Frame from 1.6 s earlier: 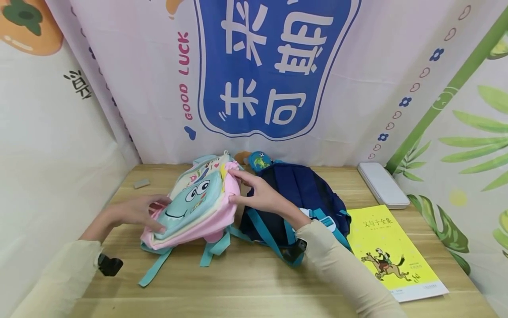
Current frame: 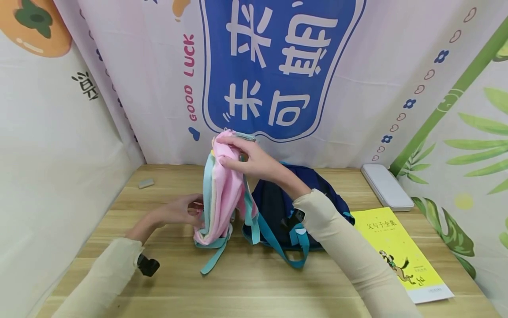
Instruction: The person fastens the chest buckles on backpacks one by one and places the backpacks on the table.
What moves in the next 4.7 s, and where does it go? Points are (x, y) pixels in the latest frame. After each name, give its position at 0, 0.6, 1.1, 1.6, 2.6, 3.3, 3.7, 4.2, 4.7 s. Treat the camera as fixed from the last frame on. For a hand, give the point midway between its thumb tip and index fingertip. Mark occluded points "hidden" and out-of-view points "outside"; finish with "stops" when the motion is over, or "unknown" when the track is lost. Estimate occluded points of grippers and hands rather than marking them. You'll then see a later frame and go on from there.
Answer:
pink backpack with teal straps: (221, 190) (219, 187) (214, 187) (210, 187) (200, 188) (197, 187) (192, 186) (184, 187) (179, 189)
left hand: (200, 211) (206, 212) (183, 179) (185, 146) (173, 156) (172, 156) (163, 159) (149, 162) (141, 165)
right hand: (213, 151) (196, 148) (189, 147) (188, 145) (183, 160) (197, 171) (207, 180) (210, 196) (208, 211)

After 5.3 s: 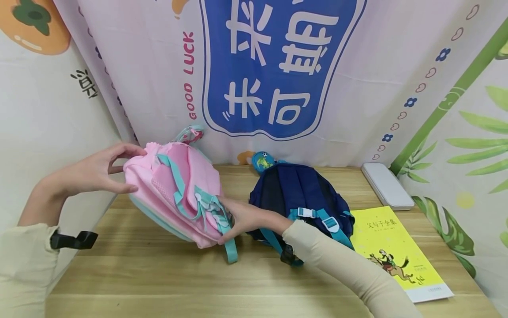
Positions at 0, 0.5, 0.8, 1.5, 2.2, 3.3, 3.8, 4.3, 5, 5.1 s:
pink backpack with teal straps: (178, 193) (180, 198) (183, 200) (185, 205) (189, 207) (192, 209) stops
left hand: (135, 171) (137, 180) (138, 185) (136, 196) (135, 207) (140, 218) (141, 220) (149, 198) (200, 211) (202, 213)
right hand: (207, 217) (210, 219) (212, 220) (214, 223) stops

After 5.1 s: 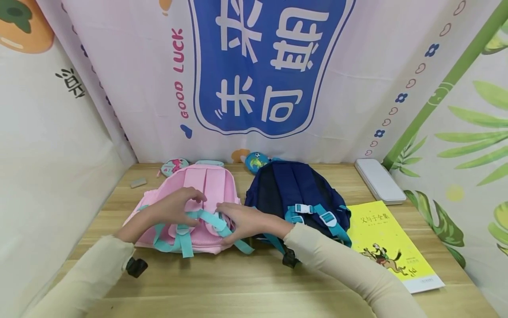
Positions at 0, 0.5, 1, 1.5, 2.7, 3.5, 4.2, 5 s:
left hand: (196, 213) (194, 216) (194, 216) (188, 214) (178, 212) stops
right hand: (210, 226) (210, 226) (211, 226) (210, 225) (210, 226) (196, 219) stops

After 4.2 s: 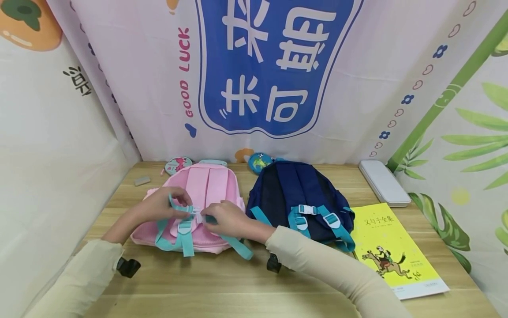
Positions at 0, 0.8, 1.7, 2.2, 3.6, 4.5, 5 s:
right hand: (196, 219) (196, 219) (201, 211) stops

